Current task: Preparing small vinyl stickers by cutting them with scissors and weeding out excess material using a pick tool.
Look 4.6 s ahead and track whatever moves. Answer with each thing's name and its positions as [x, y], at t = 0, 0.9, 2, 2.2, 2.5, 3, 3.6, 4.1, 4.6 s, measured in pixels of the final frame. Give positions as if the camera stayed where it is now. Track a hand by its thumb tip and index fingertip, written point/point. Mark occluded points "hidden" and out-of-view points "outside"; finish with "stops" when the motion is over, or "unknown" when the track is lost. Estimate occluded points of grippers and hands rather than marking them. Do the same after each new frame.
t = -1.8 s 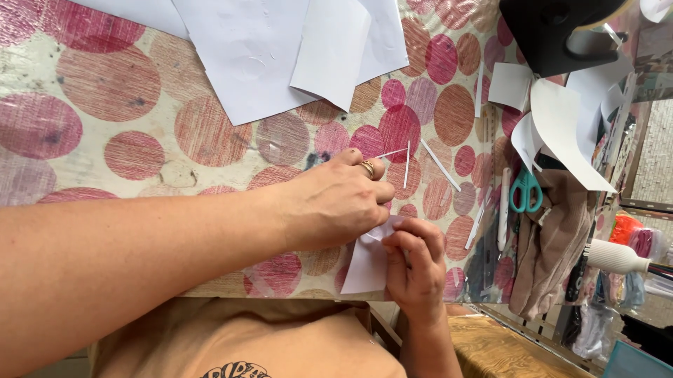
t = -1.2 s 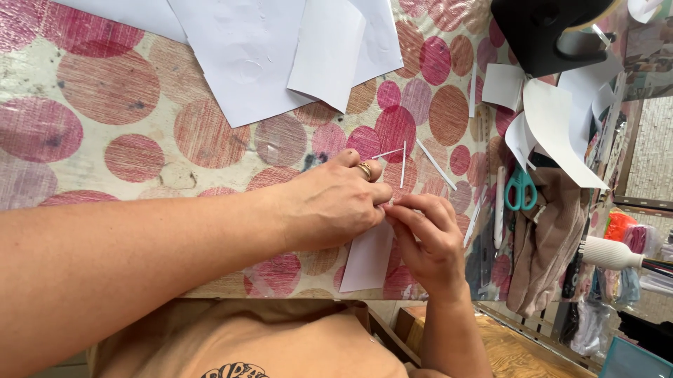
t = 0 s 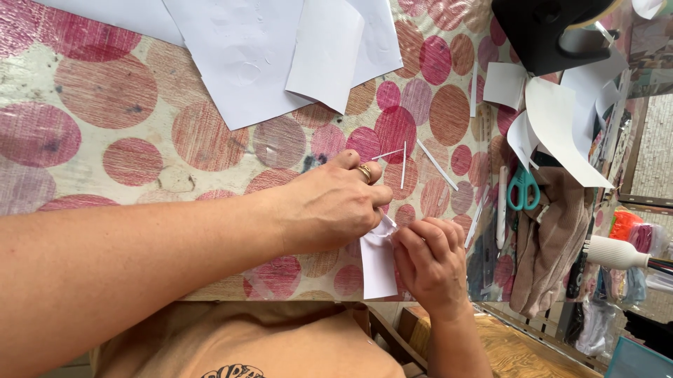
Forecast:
left hand: [364, 222]/[353, 225] [361, 221]/[350, 225] [368, 219]/[363, 216] [364, 218]/[368, 218] [361, 227]/[372, 234] [361, 231]/[371, 238] [361, 231]/[368, 236] [360, 230]/[368, 236] [364, 227]/[365, 229]
right hand: [395, 239]/[398, 233] [390, 257]/[397, 251] [387, 268]/[387, 258] [391, 266]/[391, 257] [393, 264]/[392, 256] [397, 265]/[394, 259] [398, 269]/[391, 266] [398, 245]/[406, 240] [492, 232]/[496, 227]

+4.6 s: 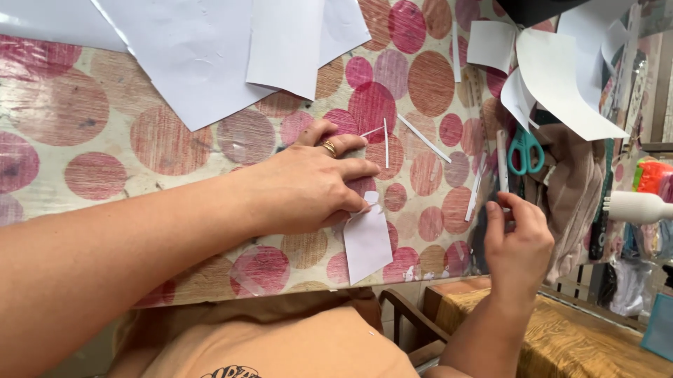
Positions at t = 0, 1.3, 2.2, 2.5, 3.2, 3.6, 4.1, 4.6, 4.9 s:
white weeding pick tool: [503, 173] [441, 282] [434, 287] [432, 288] [458, 304] [388, 248] [388, 248] [448, 287] [449, 290]
left hand: [354, 215]/[357, 217] [357, 216]/[370, 214] [355, 218]/[368, 214] [356, 218]/[367, 215] [353, 217]/[369, 215] [356, 221]/[360, 217] stops
right hand: [495, 203]/[499, 198] [410, 264]/[414, 257] [403, 269]/[410, 261] [402, 269]/[408, 261] [431, 275]/[428, 267] [370, 233]/[362, 225] [369, 234]/[363, 225] [449, 285]/[426, 242] [401, 259]/[416, 264]

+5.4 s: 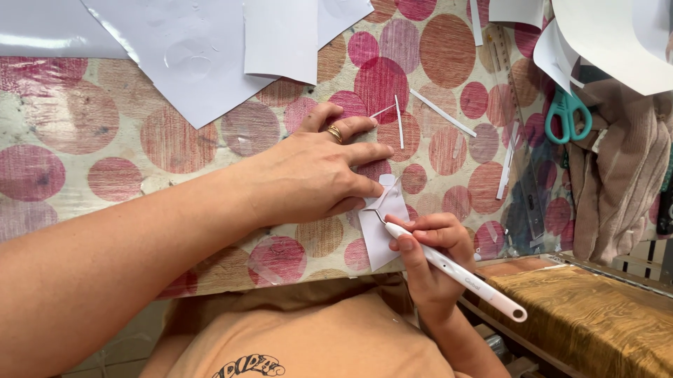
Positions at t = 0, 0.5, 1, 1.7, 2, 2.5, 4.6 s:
white weeding pick tool: [452, 269] [446, 271] [448, 270] [448, 269] [447, 270] [445, 274] [402, 238]
left hand: [364, 201]/[373, 198] [362, 200]/[380, 197] [354, 207]/[387, 197] [364, 208]/[374, 178] [366, 200]/[369, 184] [377, 204]/[362, 203] [333, 197]/[340, 208]
right hand: [406, 236]/[418, 243] [402, 237]/[412, 243] [403, 236]/[413, 241] [404, 235]/[413, 242] [402, 235]/[413, 241] [401, 237]/[412, 242] [381, 214]/[374, 203]

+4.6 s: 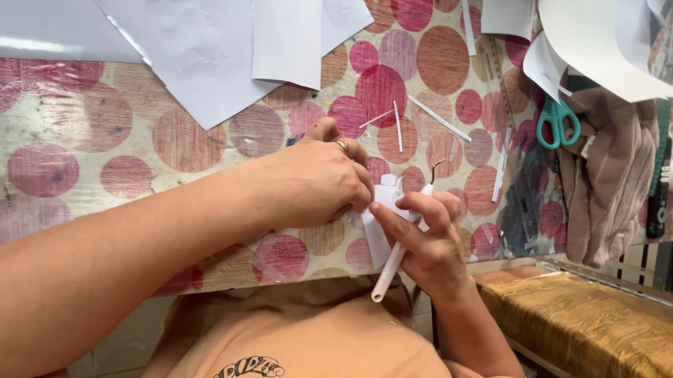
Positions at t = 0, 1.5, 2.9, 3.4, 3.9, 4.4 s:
white weeding pick tool: [403, 242] [409, 249] [418, 253] [422, 258] stops
left hand: [335, 202]/[342, 213] [338, 123]/[344, 155] [333, 120]/[346, 150] [321, 135]/[330, 151] [353, 205]/[343, 213] [370, 210]/[364, 198]
right hand: [381, 218]/[375, 207] [386, 223]/[385, 214] [395, 225]/[398, 221] [398, 231]/[402, 227] stops

